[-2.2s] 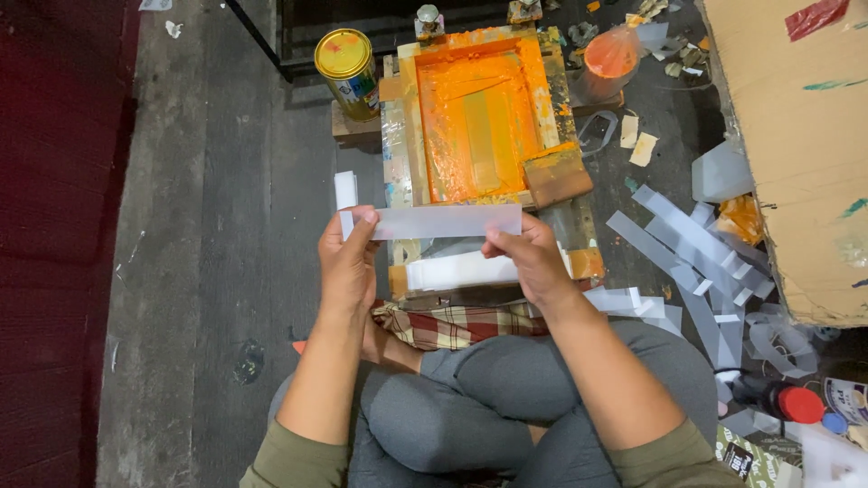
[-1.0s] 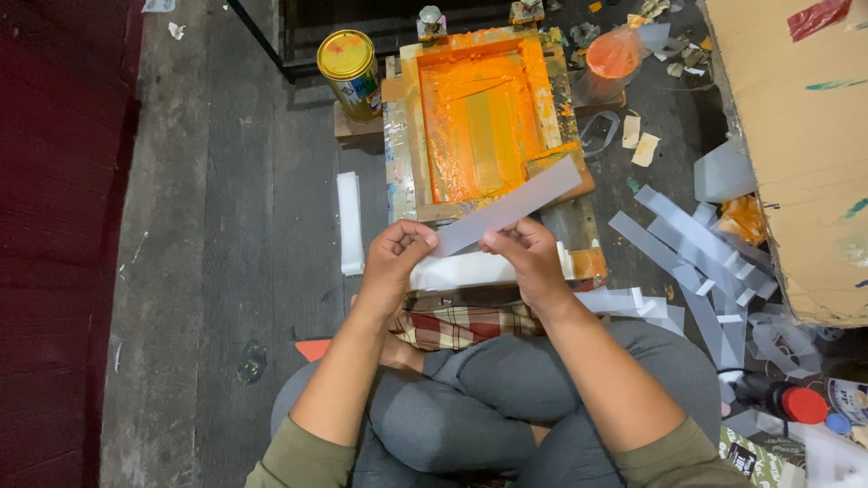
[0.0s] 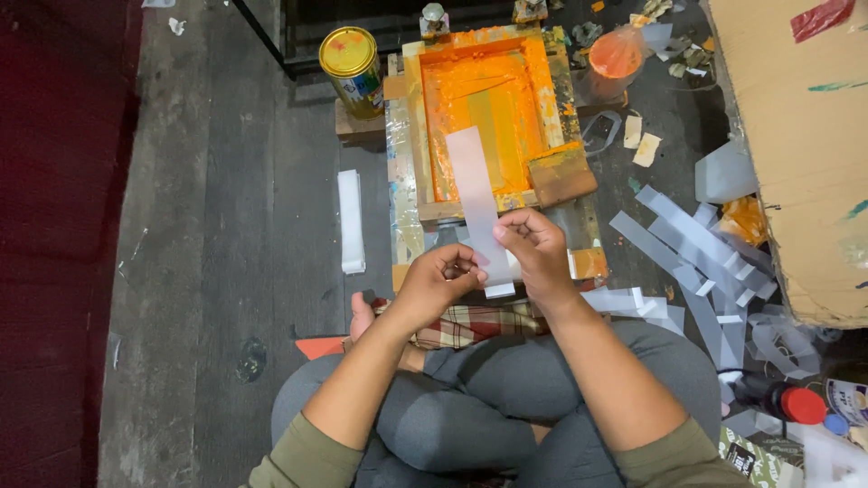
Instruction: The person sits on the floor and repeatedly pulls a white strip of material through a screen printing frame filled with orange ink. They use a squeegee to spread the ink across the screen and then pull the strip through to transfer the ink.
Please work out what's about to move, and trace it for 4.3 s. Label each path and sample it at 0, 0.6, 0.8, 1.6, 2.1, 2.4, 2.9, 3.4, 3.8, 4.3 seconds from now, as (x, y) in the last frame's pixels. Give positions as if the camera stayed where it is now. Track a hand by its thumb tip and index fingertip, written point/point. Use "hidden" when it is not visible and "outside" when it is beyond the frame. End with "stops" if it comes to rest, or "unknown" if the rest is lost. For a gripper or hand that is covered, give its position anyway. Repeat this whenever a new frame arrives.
translucent white strip: (480, 211) (481, 253) (466, 245) (485, 227) (484, 186) (484, 187) (481, 220) stops
wooden screen printing frame with orange ink: (486, 126) (486, 126) (482, 128) (485, 76) (491, 76) (492, 80) (492, 95) (486, 130) (487, 128) (475, 121)
wooden squeegee: (562, 176) (557, 169) (565, 159) (575, 83) (587, 85) (585, 89) (571, 125) (547, 174) (547, 194) (473, 114)
left hand: (482, 280)/(483, 265) (469, 279)/(473, 260) (457, 274)/(461, 255) (475, 250)/(476, 226) (500, 248)/(492, 215) (507, 254)/(493, 222) (493, 259)/(481, 223) (466, 248)/(442, 208) (463, 258)/(440, 222) (463, 239)/(439, 202)
right hand: (495, 226)/(499, 223) (534, 218)/(530, 181) (536, 211)/(525, 168) (540, 136)/(559, 93) (541, 141)/(556, 99) (543, 144)/(555, 104) (536, 180)/(546, 124) (527, 222)/(526, 152) (548, 213)/(531, 185) (485, 124)/(477, 121)

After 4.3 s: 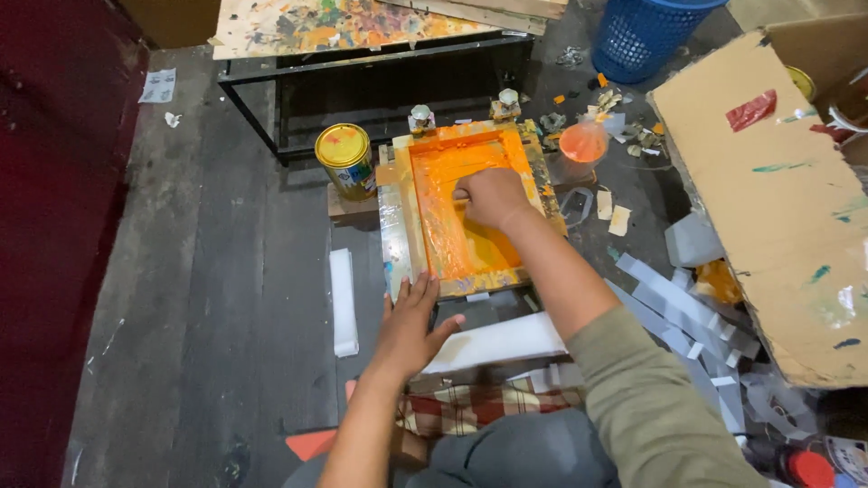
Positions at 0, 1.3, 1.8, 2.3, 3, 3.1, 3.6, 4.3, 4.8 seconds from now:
wooden squeegee: (462, 198) (474, 271) (452, 205) (467, 279) (460, 237) (455, 220) (462, 246) (468, 282) (462, 208)
left hand: (463, 319)/(435, 281) (456, 329)/(432, 295) (457, 317)/(436, 283) (453, 332)/(432, 292) (455, 322)/(434, 286) (456, 319)/(434, 283) (449, 320)/(430, 283) (451, 342)/(432, 303) (452, 306)/(431, 273)
right hand: (474, 205)/(466, 203) (492, 280)/(480, 283) (456, 214)/(448, 197) (475, 291)/(469, 284) (470, 245)/(464, 243) (467, 229)/(461, 228) (463, 257)/(459, 242) (471, 287)/(472, 279) (461, 213)/(466, 211)

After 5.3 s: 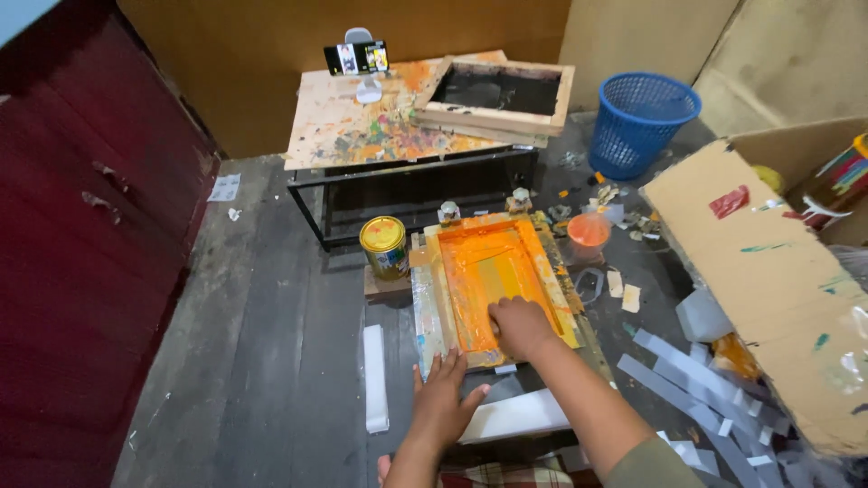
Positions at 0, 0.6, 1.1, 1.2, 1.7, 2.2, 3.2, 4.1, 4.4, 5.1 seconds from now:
wooden squeegee: (496, 323) (498, 326) (488, 296) (488, 300) (497, 345) (482, 291) (496, 349) (483, 313) (494, 346) (485, 295)
left hand: (486, 387)/(465, 353) (488, 393)/(468, 362) (483, 379)/(457, 346) (484, 382)/(458, 348) (496, 407)/(473, 368) (484, 387)/(462, 354) (491, 409)/(469, 371) (480, 390)/(453, 354) (496, 412)/(475, 369) (483, 390)/(456, 353)
right hand: (502, 328)/(499, 326) (503, 330)/(498, 333) (483, 297)/(482, 288) (491, 311)/(483, 296) (502, 356)/(496, 348) (482, 296)/(483, 294) (514, 368)/(490, 343) (495, 323)/(477, 305) (505, 363)/(496, 347) (492, 303)/(488, 291)

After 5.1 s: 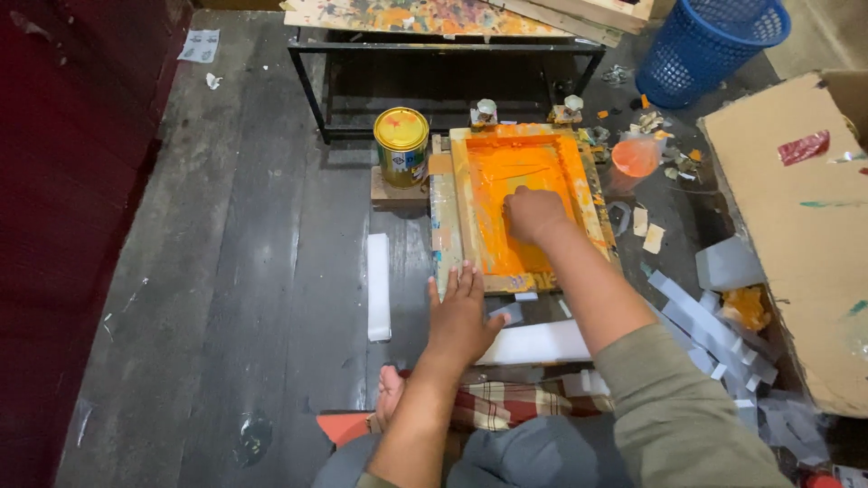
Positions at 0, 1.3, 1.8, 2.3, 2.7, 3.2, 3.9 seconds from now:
wooden squeegee: (510, 216) (510, 210) (504, 236) (516, 269) (506, 204) (506, 240) (523, 231)
left hand: (505, 315)/(477, 273) (517, 333)/(496, 285) (497, 317)/(471, 273) (519, 346)/(502, 295) (507, 324)/(484, 277) (502, 321)/(478, 276) (514, 333)/(496, 289)
right hand: (517, 224)/(513, 211) (519, 218)/(510, 215) (518, 250)/(501, 221) (528, 277)/(514, 269) (519, 217)/(510, 209) (519, 258)/(502, 226) (536, 248)/(528, 231)

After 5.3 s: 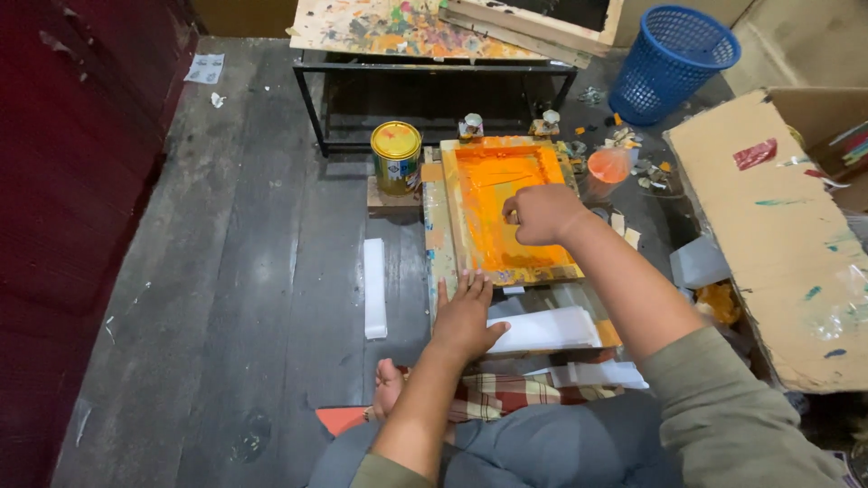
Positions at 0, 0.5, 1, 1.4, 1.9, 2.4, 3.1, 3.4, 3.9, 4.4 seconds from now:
wooden screen printing frame with orange ink: (510, 210) (509, 206) (510, 207) (510, 207) (509, 205) (511, 206) (516, 209) (513, 209) (513, 210) (520, 195)
wooden squeegee: (514, 221) (491, 210) (505, 261) (510, 233) (489, 212) (519, 268) (581, 255) (581, 255) (574, 252) (587, 226)
left hand: (507, 324)/(488, 282) (494, 300)/(465, 263) (506, 323)/(488, 282) (513, 324)/(496, 284) (494, 299)/(468, 264) (510, 323)/(494, 284) (499, 306)/(480, 280) (492, 309)/(477, 285) (485, 308)/(481, 297) (512, 309)/(509, 307)
right hand: (527, 222)/(512, 223) (497, 214)/(488, 205) (515, 272)/(502, 265) (521, 237)/(507, 236) (495, 215)/(485, 204) (535, 278)/(513, 256) (565, 288)/(563, 245) (568, 285)/(567, 242) (559, 284)/(561, 244) (564, 262)/(579, 232)

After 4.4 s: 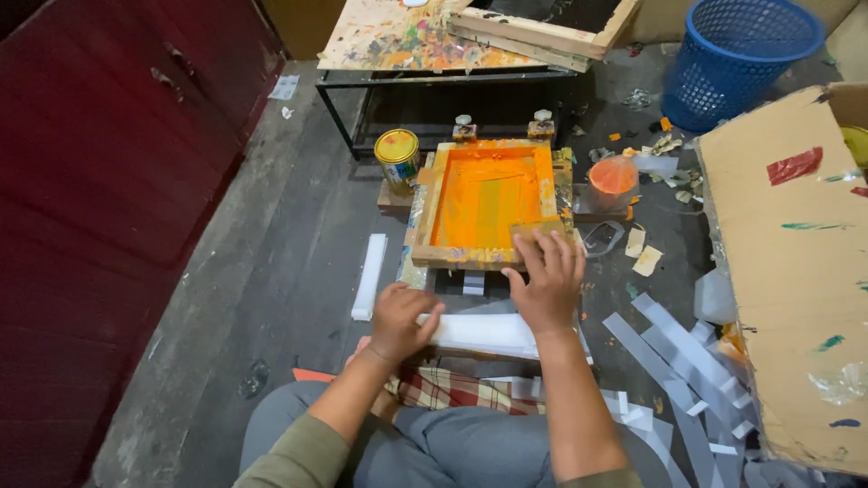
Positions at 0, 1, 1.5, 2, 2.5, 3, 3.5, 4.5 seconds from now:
translucent white strip: (473, 282) (448, 293) (449, 311) (443, 328) (446, 318) (482, 321) (504, 349) (423, 302)
wooden squeegee: (537, 236) (533, 244) (529, 263) stops
left hand: (441, 307)/(439, 305) (422, 316)/(432, 304) (398, 322)/(400, 313) (397, 322)/(400, 314) (400, 329)/(401, 314) (424, 313)/(426, 300) (443, 326)/(448, 299) (373, 289)/(365, 276)
right hand: (507, 270)/(516, 240) (507, 276)/(533, 232) (509, 296)/(513, 253) (497, 321)/(480, 307) (484, 313)/(479, 322) (468, 316)/(462, 332) (456, 323)/(448, 317) (478, 310)/(474, 300)

